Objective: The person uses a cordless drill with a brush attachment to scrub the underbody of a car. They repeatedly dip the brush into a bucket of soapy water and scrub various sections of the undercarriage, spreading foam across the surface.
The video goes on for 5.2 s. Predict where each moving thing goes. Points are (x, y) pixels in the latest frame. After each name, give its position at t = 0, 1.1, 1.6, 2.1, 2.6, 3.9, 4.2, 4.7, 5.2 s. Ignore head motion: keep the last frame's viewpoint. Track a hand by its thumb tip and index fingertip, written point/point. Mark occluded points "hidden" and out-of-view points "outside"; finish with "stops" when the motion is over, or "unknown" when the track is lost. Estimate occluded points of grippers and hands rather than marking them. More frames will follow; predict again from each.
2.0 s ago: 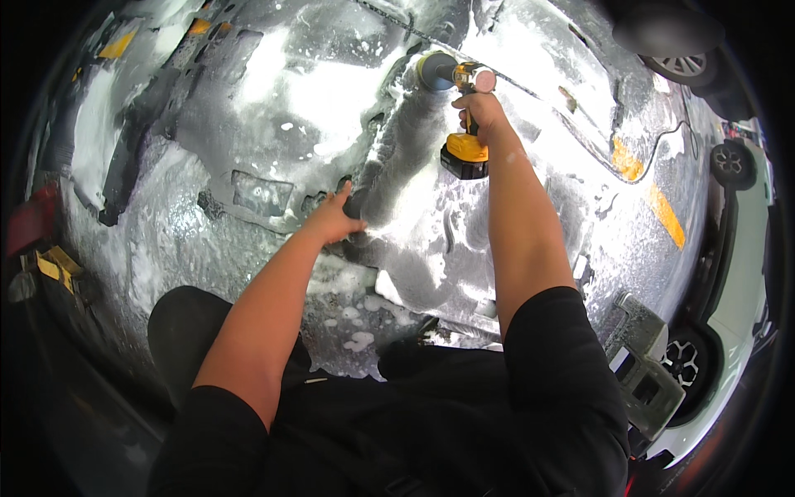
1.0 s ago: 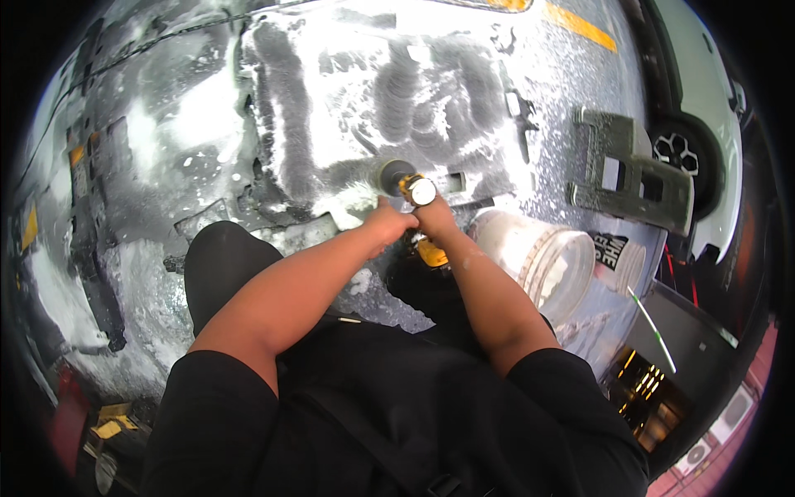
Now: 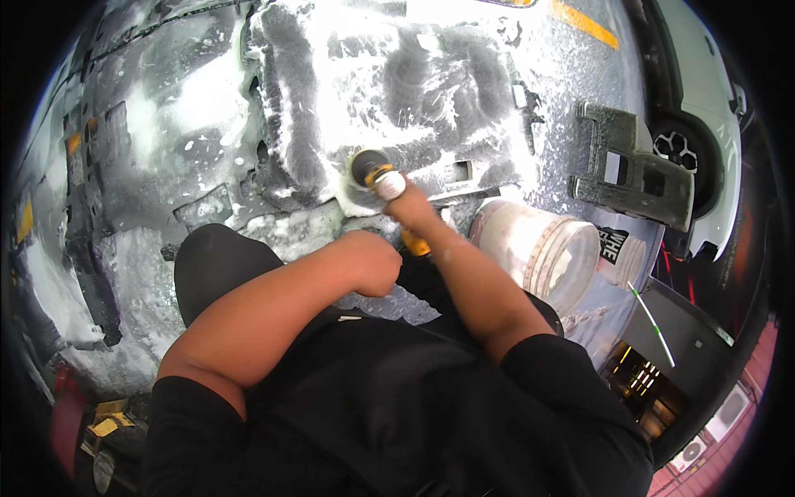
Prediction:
yellow and black cordless drill with brush: (389, 190) (443, 102) (344, 109) (397, 165) (375, 132) (237, 229) (211, 232) (205, 250) (175, 265)
left hand: (380, 284)/(383, 268) (361, 272)/(368, 254) (359, 256)/(363, 233) (372, 248)/(375, 224) (387, 157)/(383, 127) (245, 254)/(233, 226) (224, 255)/(215, 247) (216, 268)/(203, 253) (187, 274)/(176, 273)
right hand: (389, 206)/(399, 176) (426, 109)/(432, 101) (336, 127)/(348, 98) (392, 182)/(395, 161) (361, 158)/(384, 108) (297, 193)/(288, 160) (318, 184)/(314, 154) (333, 175)/(331, 148) (336, 172)/(334, 146)

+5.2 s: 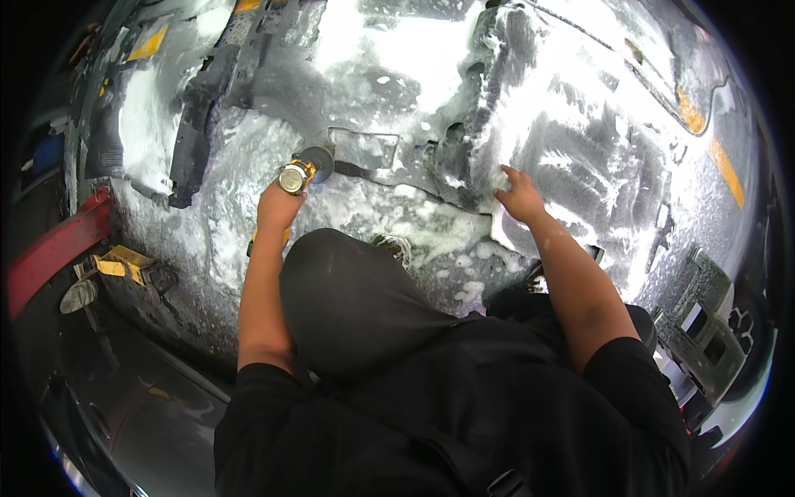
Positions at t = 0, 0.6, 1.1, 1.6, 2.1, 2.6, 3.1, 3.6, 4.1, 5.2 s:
yellow and black cordless drill with brush: (296, 178) (341, 177) (391, 178) (300, 123) (292, 132) (386, 119) (496, 126) (370, 214) (327, 129) (433, 100)
left hand: (304, 194)/(291, 186) (336, 186)/(333, 173) (384, 189)/(391, 171) (302, 138)/(293, 128) (299, 152)/(294, 146) (390, 138)/(389, 114) (542, 185)/(418, 106) (450, 334)/(352, 122) (339, 136)/(324, 101) (433, 105)/(438, 88)
right hand: (496, 191)/(504, 166) (499, 195)/(505, 170) (499, 194)/(504, 170) (509, 207)/(513, 182) (510, 206)/(520, 183) (477, 189)/(490, 158) (463, 231)/(464, 168) (373, 283)/(419, 164) (310, 149)/(313, 133) (417, 118)/(453, 108)

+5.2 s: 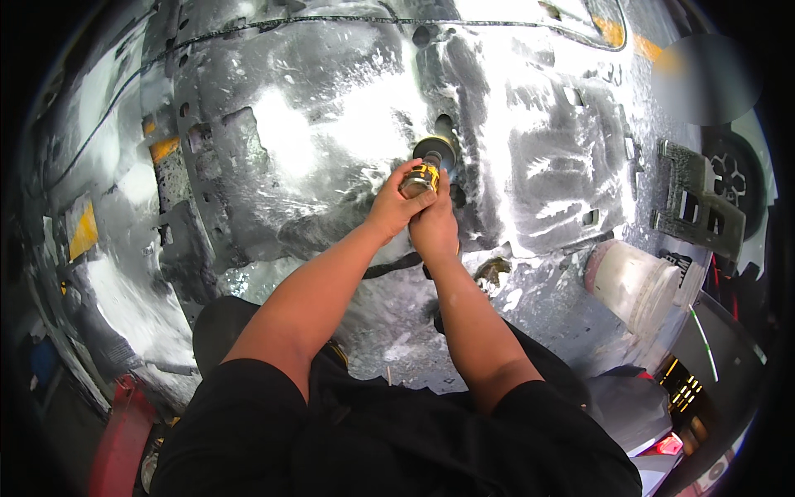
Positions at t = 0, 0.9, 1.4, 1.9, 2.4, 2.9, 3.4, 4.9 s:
yellow and black cordless drill with brush: (426, 176) (410, 185) (309, 189) (392, 138) (334, 135) (333, 141) (402, 102) (393, 80)
left hand: (437, 191)/(422, 161) (419, 174)/(396, 155) (300, 169)/(293, 165) (400, 112)/(382, 105) (324, 109)/(316, 107) (323, 117)/(317, 112) (397, 82)/(393, 74) (373, 60)/(392, 63)
right hand: (419, 200)/(443, 173) (397, 196)/(430, 170) (315, 194)/(327, 167) (383, 142)/(415, 120) (326, 141)/(350, 117) (328, 147)/(351, 117) (396, 107)/(424, 89) (384, 94)/(418, 68)

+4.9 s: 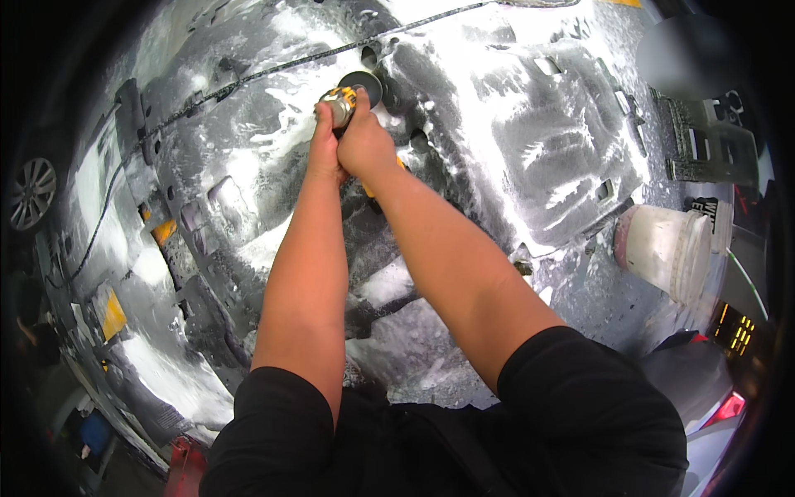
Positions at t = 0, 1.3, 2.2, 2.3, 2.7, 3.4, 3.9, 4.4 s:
yellow and black cordless drill with brush: (348, 114) (300, 250) (281, 265) (301, 259) (288, 292) (412, 233) (376, 284) (391, 229)
left hand: (319, 103)/(344, 96) (281, 241)/(275, 243) (253, 264)/(263, 261) (273, 262)/(281, 254) (264, 300)/(268, 290) (398, 220)/(387, 209) (360, 270)/(353, 265) (372, 217)/(359, 211)
right hand: (343, 132)/(369, 93) (302, 267)/(304, 227) (289, 276)/(282, 241) (306, 273)/(298, 237) (291, 304)/(284, 271) (400, 247)/(418, 205) (376, 294)/(381, 253) (377, 247)/(397, 207)

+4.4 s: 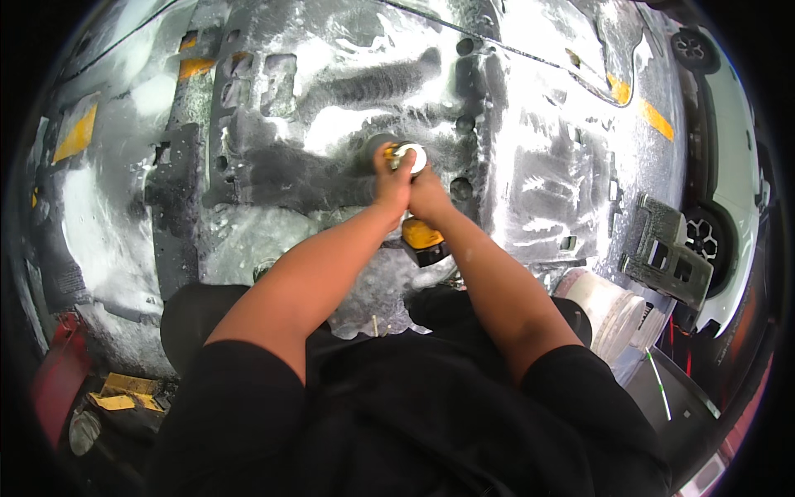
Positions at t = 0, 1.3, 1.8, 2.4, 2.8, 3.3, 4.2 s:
yellow and black cordless drill with brush: (407, 174) (289, 174) (222, 158) (186, 140) (222, 98) (282, 166) (273, 123)
left hand: (408, 151)/(386, 147) (272, 157)/(264, 162) (195, 157)/(205, 157) (163, 154)/(181, 129) (188, 107)/(205, 109) (258, 153)/(261, 166) (257, 106)/(251, 112)
right hand: (389, 181)/(416, 162) (284, 185)/(291, 154) (225, 173)/(227, 138) (203, 142)/(200, 122) (226, 122)/(231, 94) (278, 180)/(283, 150) (260, 140)/(278, 106)

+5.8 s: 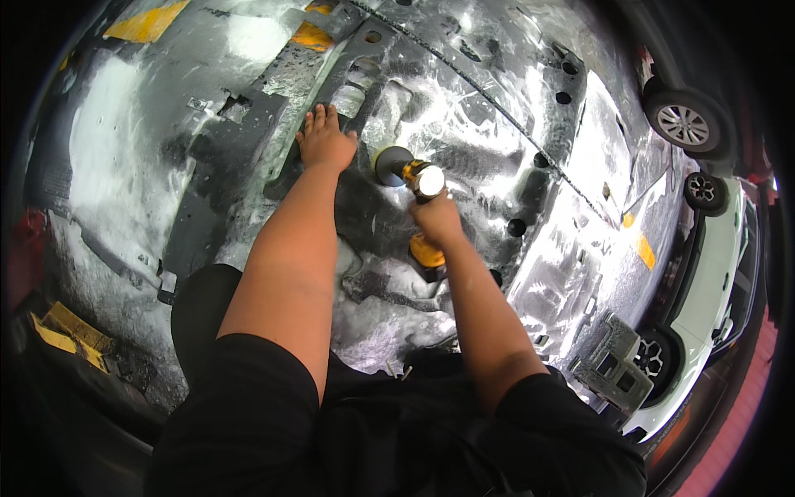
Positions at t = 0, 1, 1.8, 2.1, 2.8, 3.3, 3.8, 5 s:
yellow and black cordless drill with brush: (420, 191) (451, 119) (415, 226) (514, 281) (535, 438) (513, 491) (537, 479) (553, 456)
large white bucket of soapy water: hidden hidden (552, 404) (552, 404) (552, 404) (552, 404) (552, 404) (524, 394)
left hand: (351, 131)/(328, 103) (327, 153)/(327, 112) (336, 141)/(310, 105) (313, 267)/(293, 217) outside (362, 443)/(314, 341) (589, 461)/(606, 422) (546, 479)/(548, 460)
right hand: (413, 204)/(425, 194) (447, 130)/(465, 120) (415, 252)/(428, 207) (508, 306)/(522, 267) (527, 452)/(543, 428) (513, 495)/(514, 486) (540, 481)/(538, 473) (529, 418)/(520, 415)

